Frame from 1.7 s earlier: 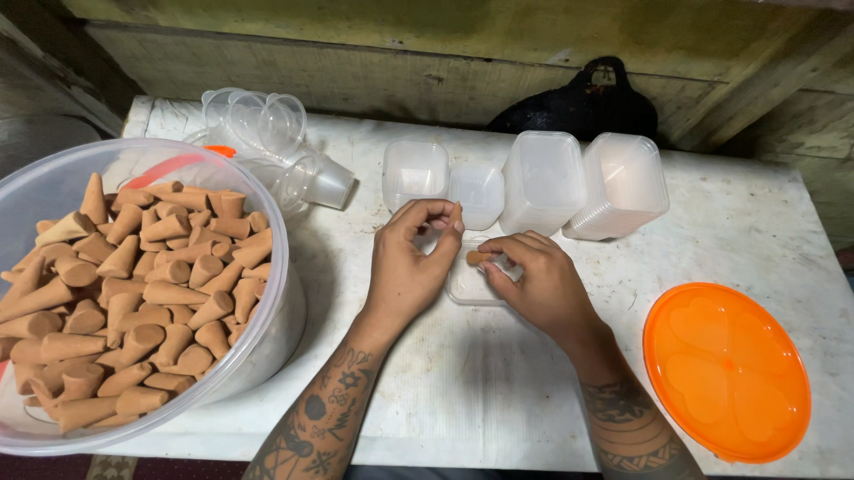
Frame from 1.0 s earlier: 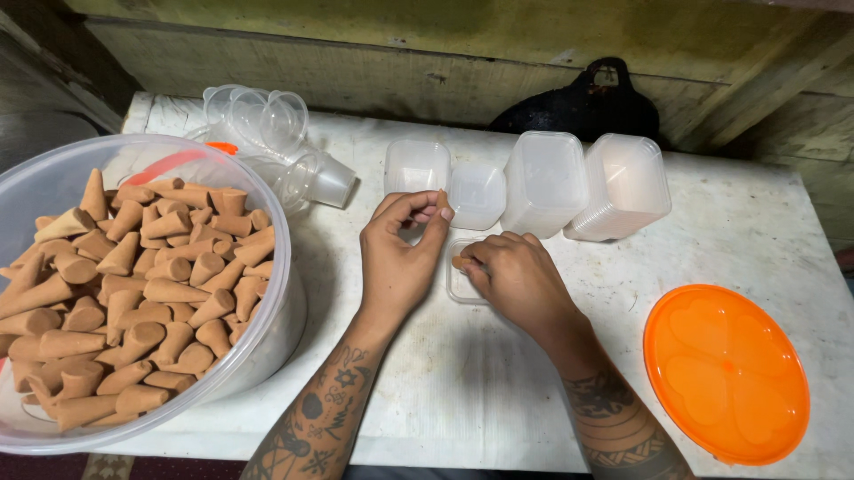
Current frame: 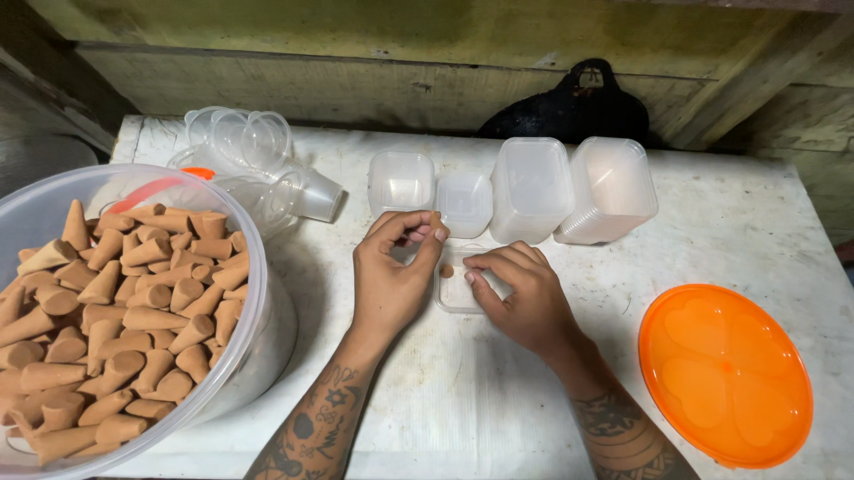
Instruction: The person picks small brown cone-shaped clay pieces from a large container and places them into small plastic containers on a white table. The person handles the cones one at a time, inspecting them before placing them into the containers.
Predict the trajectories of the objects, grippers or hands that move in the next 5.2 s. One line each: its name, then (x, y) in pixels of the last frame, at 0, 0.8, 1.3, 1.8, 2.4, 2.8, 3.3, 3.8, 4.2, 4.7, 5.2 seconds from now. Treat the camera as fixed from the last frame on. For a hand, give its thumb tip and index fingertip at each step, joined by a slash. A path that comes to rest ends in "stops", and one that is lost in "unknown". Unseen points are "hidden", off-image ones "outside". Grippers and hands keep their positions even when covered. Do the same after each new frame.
small brown clay cone: (435, 220) (495, 250) (494, 252) (500, 261) (501, 261) (497, 254) (495, 253) (496, 263) (497, 265) (496, 254) (493, 253)
left hand: (441, 234)/(439, 218) (469, 255)/(474, 239) (466, 253)/(469, 243) (473, 258)/(476, 254) (476, 258)/(476, 258) (474, 255)/(476, 247) (471, 253)/(472, 243) (475, 254)/(481, 245) (476, 255)/(482, 248) (468, 249)/(472, 245) (467, 249)/(472, 244)
right hand: (473, 272)/(464, 264) (502, 259)/(510, 238) (501, 260)/(506, 239) (516, 258)/(505, 271) (524, 251)/(513, 287) (515, 257)/(507, 252) (505, 262)/(507, 237) (494, 275)/(502, 253) (495, 277)/(505, 256) (504, 263)/(509, 243) (499, 263)/(500, 240)

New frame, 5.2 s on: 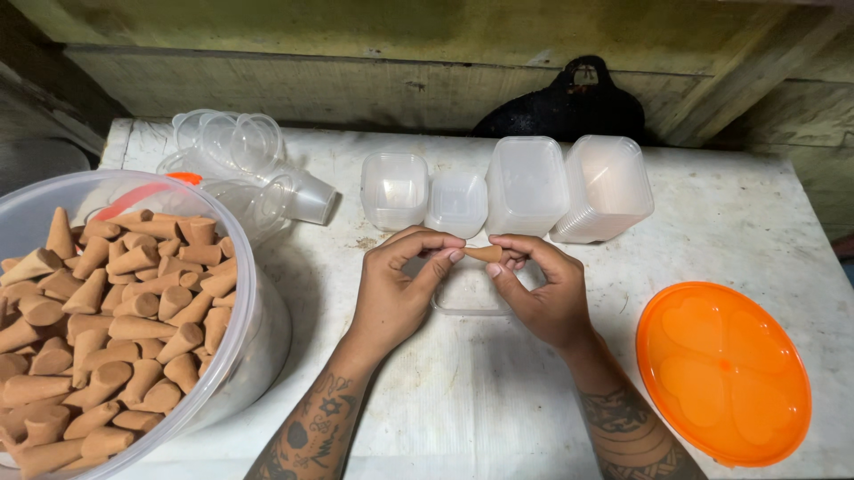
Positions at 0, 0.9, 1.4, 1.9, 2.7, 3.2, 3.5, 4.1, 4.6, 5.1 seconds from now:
left hand: (460, 250)/(464, 245) (474, 271)/(472, 252) (480, 275)/(467, 246) (471, 262)/(469, 250) (467, 262)/(465, 252) (465, 262)/(470, 252) (469, 264)/(473, 257) (469, 264)/(474, 260) (470, 265)/(474, 260) (481, 274)/(479, 258)
right hand: (492, 264)/(493, 240) (515, 247)/(506, 230) (513, 252)/(504, 232) (496, 262)/(493, 238) (512, 252)/(522, 232) (495, 273)/(522, 249) (486, 282)/(510, 262) (487, 277)/(511, 257) (497, 270)/(520, 252) (500, 267)/(522, 248)

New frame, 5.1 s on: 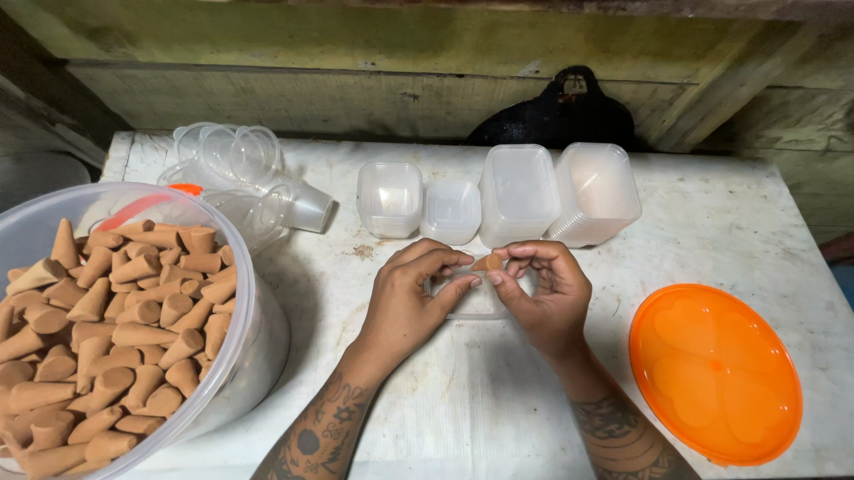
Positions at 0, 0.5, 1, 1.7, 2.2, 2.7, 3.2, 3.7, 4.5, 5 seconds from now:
left hand: (474, 279)/(473, 264) (472, 276)/(472, 268) (470, 274)/(472, 267) (464, 264)/(466, 257) stops

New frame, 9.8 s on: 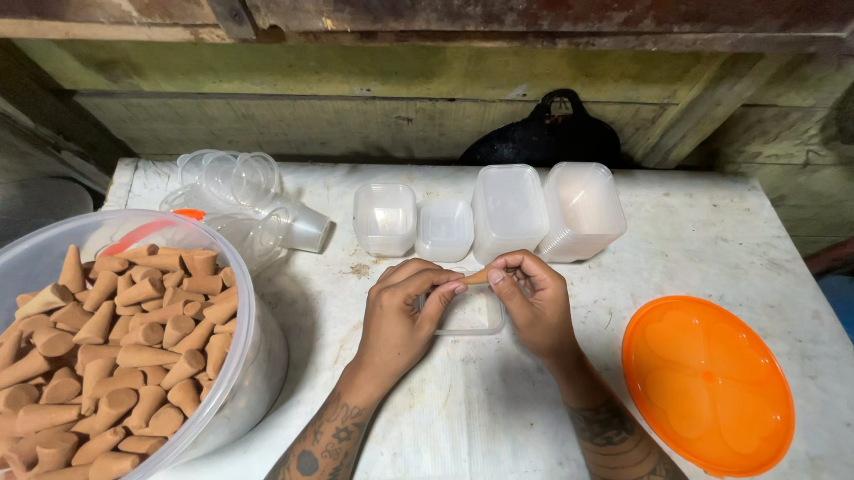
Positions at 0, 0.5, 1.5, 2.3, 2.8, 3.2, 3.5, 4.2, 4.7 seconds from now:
right hand: (496, 271)/(490, 269) (494, 271)/(491, 269) (494, 274)/(491, 267) (505, 268)/(490, 260) (497, 273)/(487, 264) (503, 264)/(496, 282) (504, 264)/(497, 285) (487, 279)/(488, 265) (476, 292)/(481, 268)

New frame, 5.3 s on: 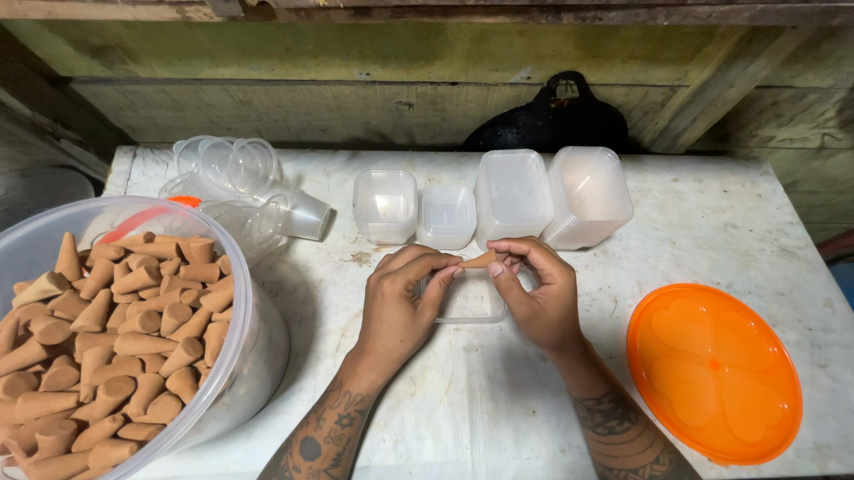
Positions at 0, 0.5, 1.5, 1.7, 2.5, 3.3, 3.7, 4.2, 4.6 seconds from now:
left hand: (456, 267)/(462, 261) (452, 264)/(460, 257) (470, 286)/(467, 241) (471, 284)/(467, 245) (469, 282)/(470, 260) (453, 277)/(463, 248) stops
right hand: (494, 260)/(492, 245) (490, 260)/(483, 251) (493, 259)/(479, 263) (492, 258)/(470, 268) (471, 274)/(462, 277) (493, 258)/(482, 251) (493, 258)/(483, 252) (493, 257)/(486, 250) (485, 265)/(483, 252)

